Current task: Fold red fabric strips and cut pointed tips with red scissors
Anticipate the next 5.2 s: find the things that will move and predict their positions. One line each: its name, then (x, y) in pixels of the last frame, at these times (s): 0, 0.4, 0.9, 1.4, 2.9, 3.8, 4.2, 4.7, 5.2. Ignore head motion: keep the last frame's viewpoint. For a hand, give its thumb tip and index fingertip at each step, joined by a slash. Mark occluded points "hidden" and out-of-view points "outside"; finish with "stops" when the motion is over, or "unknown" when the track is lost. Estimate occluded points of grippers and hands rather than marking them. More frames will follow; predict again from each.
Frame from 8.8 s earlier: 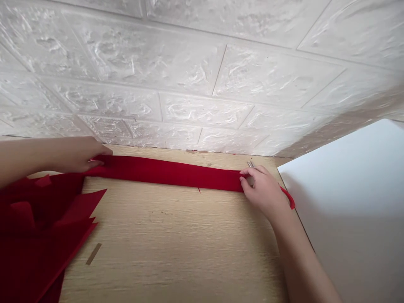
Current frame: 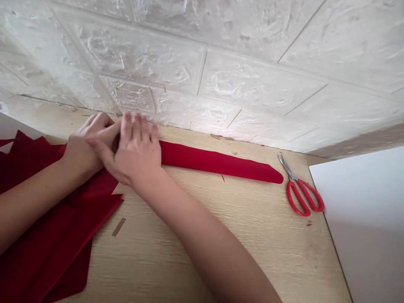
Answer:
long red fabric strip: (188, 157) (193, 161) (189, 160) (190, 160) (215, 154) stops
left hand: (122, 135)/(126, 135) (118, 127)/(121, 132) (121, 129)/(124, 134) (121, 130)/(123, 134) (252, 160)/(253, 159) (250, 160)/(255, 158) (251, 159)/(255, 158) (249, 159)/(258, 158) (248, 160)/(257, 159)
right hand: (91, 141)/(129, 116) (132, 145)/(161, 127) (213, 163)/(220, 144) (250, 166)/(253, 150) (282, 169)/(279, 163) (276, 166)/(279, 166) (276, 166)/(276, 165) (278, 166)/(278, 161) (276, 167)/(277, 159)

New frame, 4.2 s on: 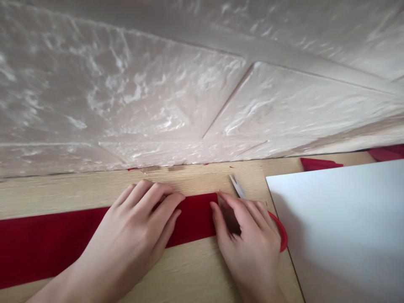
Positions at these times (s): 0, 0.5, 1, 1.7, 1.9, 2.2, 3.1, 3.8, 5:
long red fabric strip: (82, 234) (78, 237) (80, 237) (85, 245) (97, 244) (107, 239) (109, 236) (103, 237) (74, 242)
left hand: (172, 207)/(183, 198) (170, 207)/(186, 200) (171, 207)/(185, 201) (209, 200)/(207, 201) (211, 198)/(212, 198) (213, 198)/(214, 198) (214, 199)/(213, 199) (212, 196)/(213, 196) (208, 194)/(208, 196)
right hand: (217, 202)/(219, 197) (219, 201)/(218, 193) (218, 200)/(219, 187) (224, 204)/(224, 197) (228, 206)/(227, 195) (228, 204)/(229, 192) (227, 200)/(228, 185) (226, 195)/(229, 187) (223, 201)/(218, 200)

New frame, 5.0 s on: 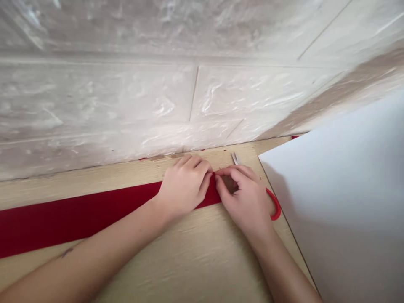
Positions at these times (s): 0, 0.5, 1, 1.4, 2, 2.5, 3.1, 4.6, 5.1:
long red fabric strip: (110, 208) (101, 213) (98, 213) (98, 213) (104, 212) (105, 215) (117, 205) (119, 203) (120, 202)
left hand: (206, 171)/(207, 174) (206, 172)/(206, 174) (205, 173)/(204, 174) (195, 175)/(200, 177) (194, 176)/(202, 175) (199, 176)/(203, 177) (211, 170)/(215, 175) (217, 169)/(226, 176) (219, 169)/(225, 179)
right hand: (219, 176)/(215, 176) (221, 177)/(216, 176) (213, 181)/(215, 178) (213, 182)/(218, 174) (216, 179)/(216, 175) (216, 180)/(213, 180) (221, 178)/(222, 172) (227, 176)/(223, 172) (230, 177)/(223, 174)

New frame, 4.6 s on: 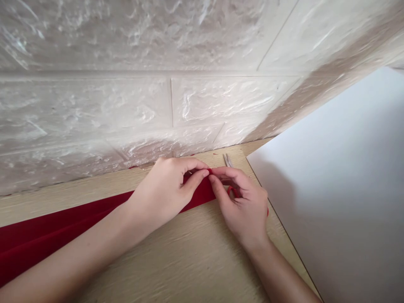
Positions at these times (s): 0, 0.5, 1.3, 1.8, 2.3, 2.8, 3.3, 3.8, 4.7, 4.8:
long red fabric strip: (104, 210) (104, 209) (106, 209) (106, 208) (106, 207) (108, 207) (104, 206) (104, 218) (107, 227) (108, 227)
left hand: (203, 171)/(213, 177) (204, 170)/(212, 179) (205, 172)/(213, 178) (204, 172)/(214, 178) (209, 173)/(218, 175) (211, 175)/(216, 179) (204, 165)/(205, 173) (202, 175)/(207, 182) (184, 165)/(189, 175) (188, 165)/(192, 175)

